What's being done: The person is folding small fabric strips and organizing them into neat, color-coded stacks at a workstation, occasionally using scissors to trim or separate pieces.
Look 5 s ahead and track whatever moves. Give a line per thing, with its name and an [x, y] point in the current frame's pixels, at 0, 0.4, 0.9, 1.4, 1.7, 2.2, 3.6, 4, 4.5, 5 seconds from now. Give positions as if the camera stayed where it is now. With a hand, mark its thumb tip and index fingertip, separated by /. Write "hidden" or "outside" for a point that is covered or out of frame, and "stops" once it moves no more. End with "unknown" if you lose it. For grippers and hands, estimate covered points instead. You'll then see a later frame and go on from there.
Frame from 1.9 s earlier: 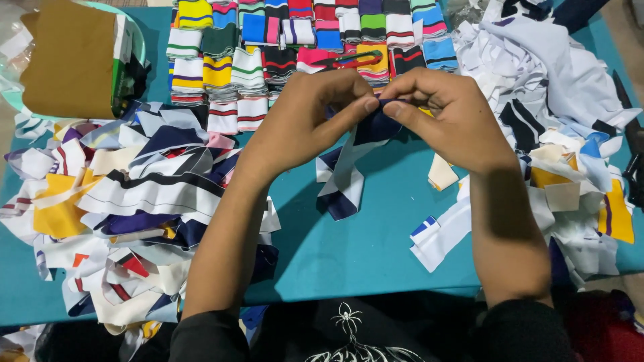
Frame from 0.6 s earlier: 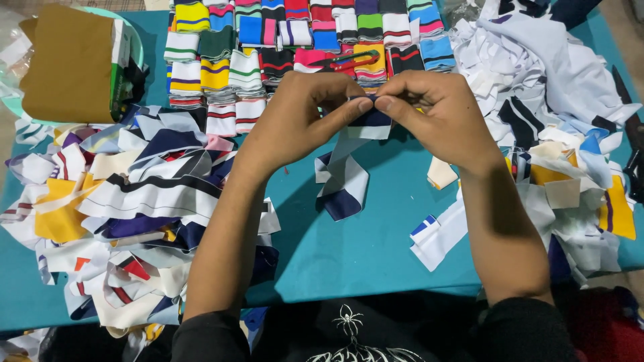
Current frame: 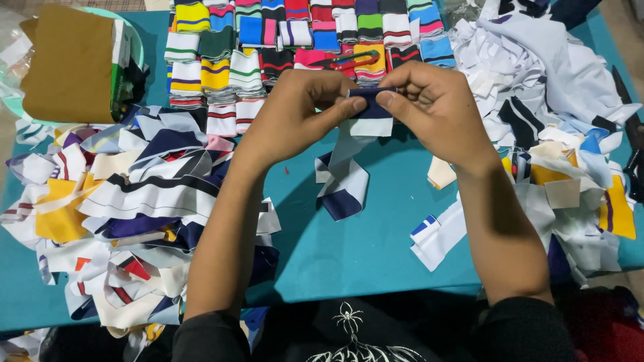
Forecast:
navy fabric strip with pale blue back: [367, 119] [365, 114] [366, 106] [366, 123] [366, 111] [367, 104] [364, 104] [362, 106] [370, 93] [367, 90]
left hand: [366, 101]/[341, 119] [363, 95]/[330, 119] [370, 108]/[376, 93] [340, 98]/[368, 104] [366, 104]/[366, 96] [367, 98]/[350, 107] [360, 90]/[364, 91] [365, 85]/[363, 81] [370, 90]/[368, 84] [367, 80]/[366, 90]
right hand: [379, 96]/[377, 97] [373, 103]/[374, 101] [373, 100]/[365, 81] [390, 97]/[381, 99] [398, 88]/[385, 71] [378, 90]/[378, 86] [397, 84]/[380, 73] [375, 91]/[372, 86] [381, 81]/[373, 71] [372, 87]/[361, 66]

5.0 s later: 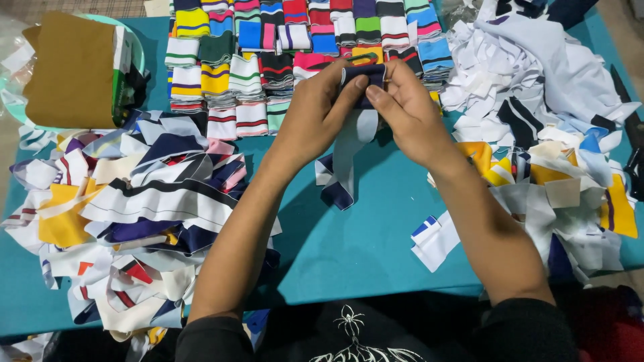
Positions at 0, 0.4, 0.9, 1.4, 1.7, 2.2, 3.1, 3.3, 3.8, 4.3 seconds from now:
navy fabric strip with pale blue back: [363, 92] [368, 85] [369, 118] [365, 97] [364, 94] [372, 80] [361, 103] [362, 100] [368, 80] [379, 110]
left hand: [364, 82]/[363, 91] [372, 91]/[359, 97] [340, 97]/[370, 102] [365, 84]/[362, 57] [358, 74]/[359, 75] [367, 92]/[368, 79] [365, 89]/[364, 83] [365, 92]/[368, 79] [366, 93]/[366, 84] [350, 94]/[370, 98]
right hand: [369, 88]/[358, 68] [374, 86]/[369, 66] [393, 96]/[377, 92] [378, 87]/[373, 83] [367, 96]/[363, 78] [377, 90]/[375, 66] [378, 84]/[361, 64] [369, 91]/[360, 70] [376, 89]/[370, 63] [401, 87]/[382, 81]

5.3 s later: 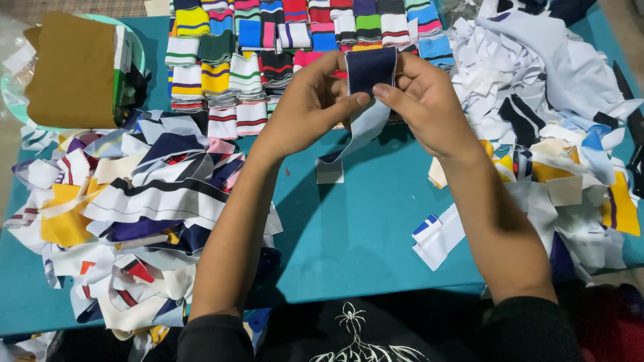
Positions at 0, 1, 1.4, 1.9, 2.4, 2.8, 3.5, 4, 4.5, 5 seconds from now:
navy fabric strip with pale blue back: [370, 79] [361, 102] [368, 109] [364, 97] [366, 92] [365, 132] [344, 133] [346, 142] [347, 139] [347, 132]
left hand: [368, 97]/[369, 73] [367, 88]/[366, 84] [371, 100]/[382, 93] [360, 92]/[373, 70] [366, 96]/[367, 85] [362, 151]/[368, 129] [342, 144]/[344, 130] [340, 138]/[340, 127] [344, 139]/[341, 120] [346, 143]/[345, 133]
right hand: [373, 87]/[364, 59] [375, 90]/[377, 35] [397, 82]/[398, 27] [370, 85]/[365, 79] [377, 84]/[365, 70] [367, 134]/[351, 121] [345, 138]/[343, 129] [359, 128]/[351, 103] [349, 133]/[344, 127] [349, 134]/[340, 124]

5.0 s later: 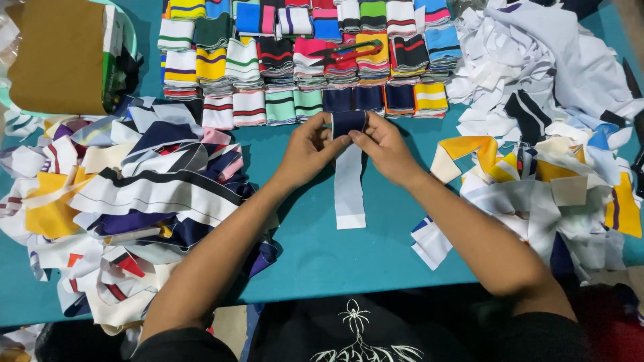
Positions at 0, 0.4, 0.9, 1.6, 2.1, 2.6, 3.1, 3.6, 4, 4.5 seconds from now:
navy fabric strip with pale blue back: [348, 128] [350, 130] [346, 140] [346, 123] [348, 147] [349, 135] [343, 123] [350, 140] [350, 141] [344, 142]
left hand: [347, 139]/[346, 129] [340, 139]/[348, 128] [343, 138]/[344, 121] [341, 131]/[345, 129] [333, 133]/[347, 129] [346, 139]/[341, 119] [340, 130]/[345, 121] [340, 136]/[346, 126] [344, 147]/[346, 133] [336, 148]/[337, 138]
right hand: [351, 130]/[341, 119] [356, 133]/[349, 123] [351, 133]/[343, 126] [350, 131]/[344, 122] [362, 132]/[351, 127] [354, 130]/[350, 123] [350, 133]/[347, 123] [362, 127]/[352, 116] [354, 140]/[349, 132] [347, 148]/[339, 126]

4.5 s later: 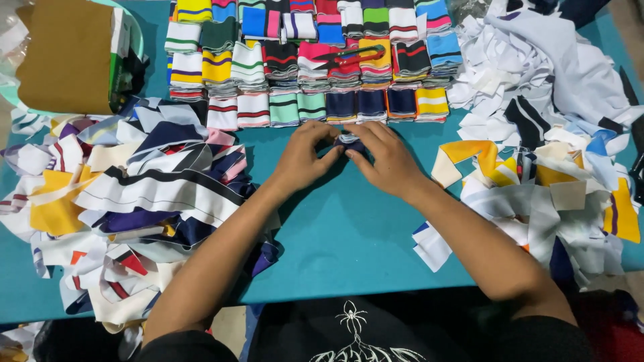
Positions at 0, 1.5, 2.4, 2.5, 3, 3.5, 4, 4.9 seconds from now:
navy fabric strip with pale blue back: [348, 143] [314, 102] stops
white fabric strip with black border: [155, 191] [155, 191] [155, 191] [155, 191] [155, 191] [155, 191] [300, 157] [371, 127]
left hand: [340, 149]/[340, 140] [349, 158]/[340, 158] [341, 138]/[334, 113] [340, 142]/[333, 130] [234, 149]/[241, 142] [306, 121]/[304, 102] [307, 166]/[298, 153] [356, 156]/[328, 3]
right hand: [350, 150]/[343, 128] [325, 94]/[325, 80] [349, 141]/[351, 138] [350, 141]/[352, 138] [349, 142]/[350, 139] [264, 213]/[272, 202] [382, 130]/[378, 118] [415, 169]/[379, 141]

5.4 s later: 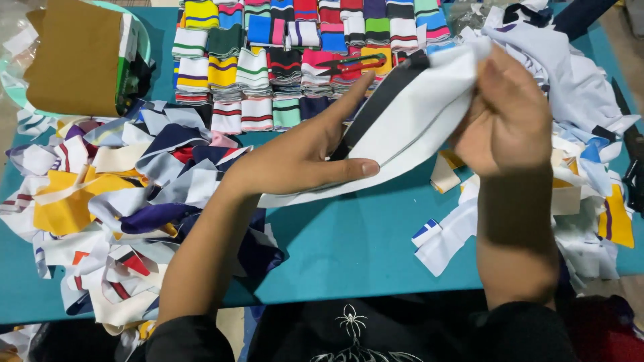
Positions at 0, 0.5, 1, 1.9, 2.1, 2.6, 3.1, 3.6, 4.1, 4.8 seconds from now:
white fabric strip with black border: [397, 126] [387, 166] [301, 112] [346, 184] [342, 181] [343, 178] [335, 177] stops
red thread snips: [352, 64] [352, 64] [352, 64] [352, 64] [347, 60] [340, 61] [364, 122] [367, 128] [362, 134] [363, 134]
left hand: [372, 172]/[374, 70] [371, 175]/[391, 166] [330, 182]/[278, 38] [373, 167]/[374, 156] [364, 143]/[365, 143] [364, 143]/[355, 118] [331, 133]/[323, 121] [344, 137]/[340, 112] [349, 143]/[346, 116] [350, 144]/[347, 115]
right hand: [482, 67]/[447, 56] [463, 60]/[426, 77] [402, 212]/[371, 216] [380, 121]/[382, 117] [362, 66]/[360, 57] [355, 68]/[345, 44] [372, 117]/[364, 122] [379, 118]/[375, 142] [363, 125]/[369, 152] [363, 125]/[371, 153]

